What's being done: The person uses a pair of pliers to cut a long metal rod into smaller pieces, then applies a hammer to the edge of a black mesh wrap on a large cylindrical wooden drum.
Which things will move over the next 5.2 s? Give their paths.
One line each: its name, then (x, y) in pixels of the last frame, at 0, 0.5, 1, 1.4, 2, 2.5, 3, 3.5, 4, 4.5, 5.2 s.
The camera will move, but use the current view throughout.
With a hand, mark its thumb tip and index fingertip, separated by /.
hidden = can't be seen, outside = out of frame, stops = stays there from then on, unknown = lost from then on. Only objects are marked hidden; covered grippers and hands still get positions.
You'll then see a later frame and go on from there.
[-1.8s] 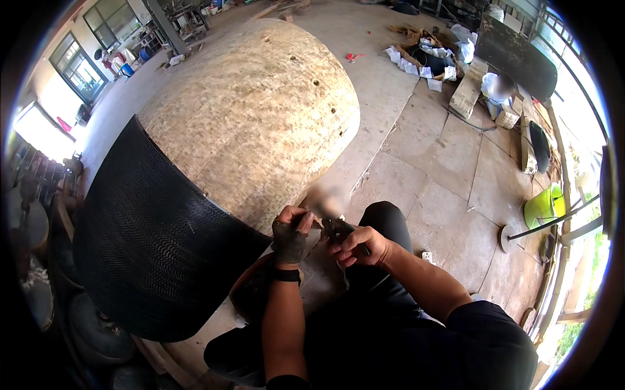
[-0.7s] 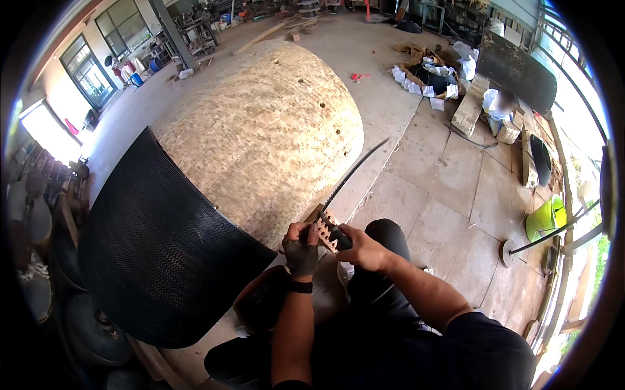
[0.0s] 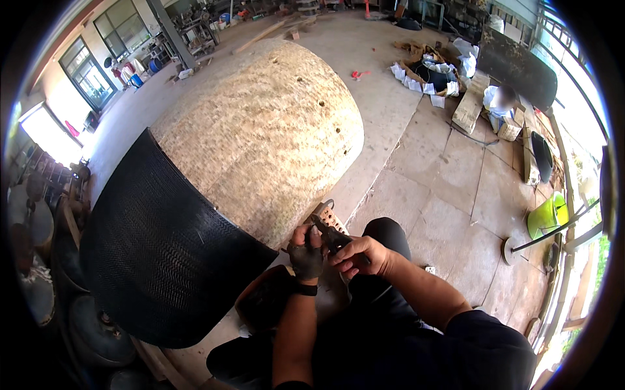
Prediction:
dark-handled pliers: (332, 236) (359, 208) (442, 195) (384, 267) (387, 265) stops
thin curved metal rod piece: (369, 169) (384, 164) hidden hidden hidden hidden hidden hidden hidden hidden hidden
end of black metal wrapping strip: (306, 232) (273, 245) (262, 244) (270, 245) (285, 252) (274, 255) (287, 244) (266, 232) (255, 230) (253, 231) (244, 227)
left hand: (313, 228)/(313, 228) (290, 235)/(288, 230) (272, 243)/(272, 236) (274, 247)/(276, 242) (287, 258)/(285, 246) (275, 261)/(270, 252) (288, 284)/(279, 277) (287, 306)/(282, 301) (285, 309)/(281, 301) (272, 297)/(264, 291) (214, 253)/(210, 245)
right hand: (337, 257)/(327, 251) (360, 232)/(363, 215) (438, 205)/(442, 199) (387, 285)/(389, 280) (397, 233)/(399, 226) (293, 270)/(284, 256) (291, 248)/(291, 245) (278, 242)/(273, 233) (272, 245)/(255, 229) (272, 249)/(255, 230) (261, 248)/(246, 227)

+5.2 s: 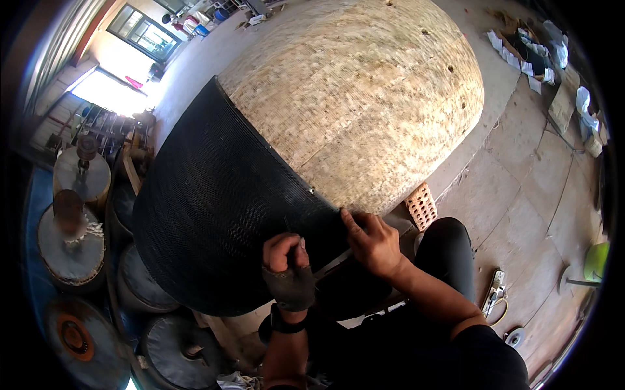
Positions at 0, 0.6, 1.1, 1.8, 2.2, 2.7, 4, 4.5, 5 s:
steel-headed hammer: hidden hidden hidden hidden hidden hidden (455, 266) (461, 263) (448, 250)
end of black metal wrapping strip: (338, 209) (329, 205) (328, 205) (326, 207) (323, 208) (320, 209) hidden hidden (338, 209)
left hand: (299, 246)/(296, 237) (291, 201)/(281, 191) (294, 192)/(283, 171) (293, 192)/(286, 159) (288, 192)/(297, 156) (285, 190)/(295, 153) (258, 179)/(254, 154) (257, 185)/(250, 158) (291, 193)/(284, 154)
right hand: (354, 234)/(342, 211) (346, 233)/(336, 207) (345, 233)/(336, 205) (345, 235)/(334, 206) (344, 240)/(332, 207) (343, 242)/(331, 208) (459, 274)/(466, 269) (469, 269)/(474, 264) (465, 270)/(470, 270)

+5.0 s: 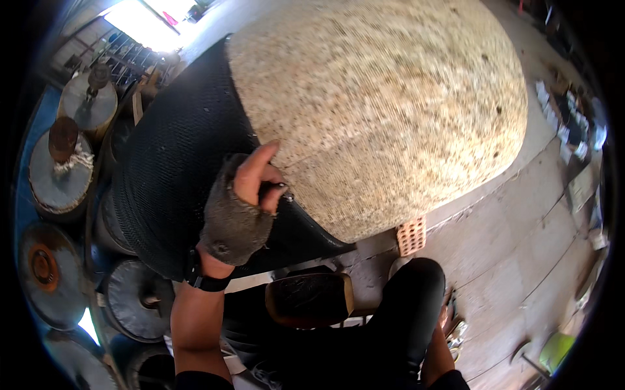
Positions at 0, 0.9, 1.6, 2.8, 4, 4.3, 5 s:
steel-headed hammer: (425, 285) (364, 197) (365, 196) (382, 205) (371, 198) (364, 201) (363, 195)
end of black metal wrapping strip: (317, 224) (303, 233) (299, 233) (308, 231) (317, 238) (321, 238) hidden
left hand: (272, 188)/(273, 145) (299, 177)/(280, 121) (304, 180)/(276, 118) (313, 211)/(274, 184) (322, 214)/(273, 188) (319, 214)/(273, 190) (314, 212)/(294, 202)
right hand: (434, 306)/(439, 308) (367, 243)/(378, 224) (369, 242)/(383, 232) (370, 241)/(381, 222) (364, 234)/(370, 229) (360, 233)/(365, 232) (361, 233)/(371, 219)

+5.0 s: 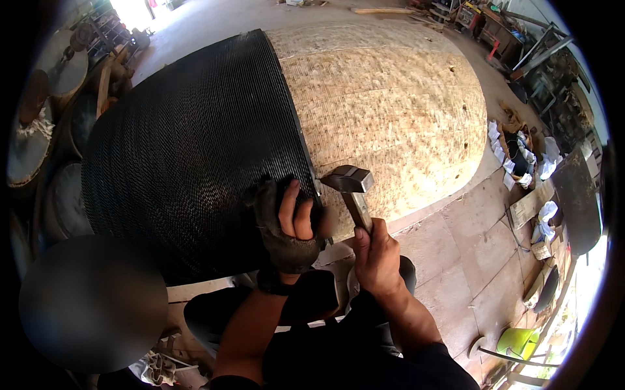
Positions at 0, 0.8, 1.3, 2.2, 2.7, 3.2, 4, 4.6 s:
steel-headed hammer: (356, 203) (392, 227) (368, 212) (357, 194) (354, 197) (372, 207) (373, 196) (355, 199)
right hand: (357, 234)/(364, 222) (376, 245)/(371, 247) (365, 235)/(366, 240) (359, 220)/(353, 237) (356, 221)/(348, 241) (360, 234)/(363, 234) (363, 223)/(357, 238) (358, 224)/(348, 242)

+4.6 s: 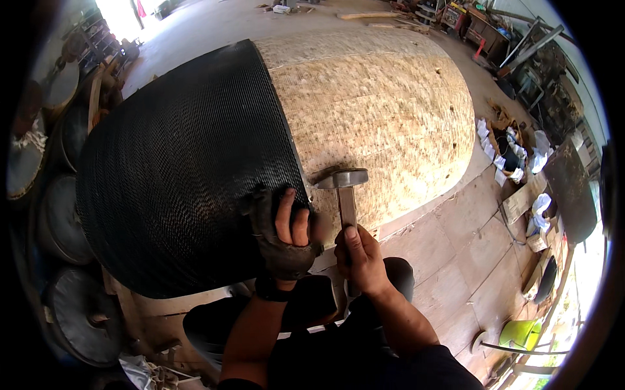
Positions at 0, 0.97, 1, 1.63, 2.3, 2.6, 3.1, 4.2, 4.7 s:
steel-headed hammer: (347, 203) (346, 225) (347, 224) (361, 212) (366, 195) (354, 199) (350, 207) (378, 229) (347, 233)
right hand: (351, 227)/(342, 245) (350, 244)/(349, 246) (351, 244)/(350, 245) (350, 238)/(356, 229) (365, 220)/(355, 238) (355, 226)/(349, 242) (353, 237)/(358, 237) (359, 249)/(365, 241) (344, 247)/(348, 241)

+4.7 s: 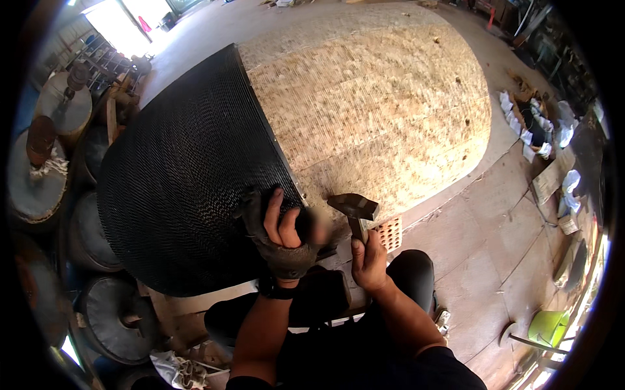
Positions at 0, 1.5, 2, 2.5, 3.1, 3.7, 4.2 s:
steel-headed hammer: (357, 225) (339, 211) (345, 213) (348, 214) (349, 215) (371, 208) (359, 216)
left hand: (319, 219)/(296, 211) (323, 221)/(294, 209) (324, 220)/(295, 208) (327, 218)/(297, 208) (326, 220)/(296, 207) (319, 229)/(296, 209) (305, 233)/(292, 209)
right hand: (354, 240)/(359, 234) (340, 234)/(338, 235) (346, 233)/(345, 239) (347, 236)/(345, 236) (348, 237)/(346, 240) (365, 230)/(359, 240) (329, 247)/(342, 235)

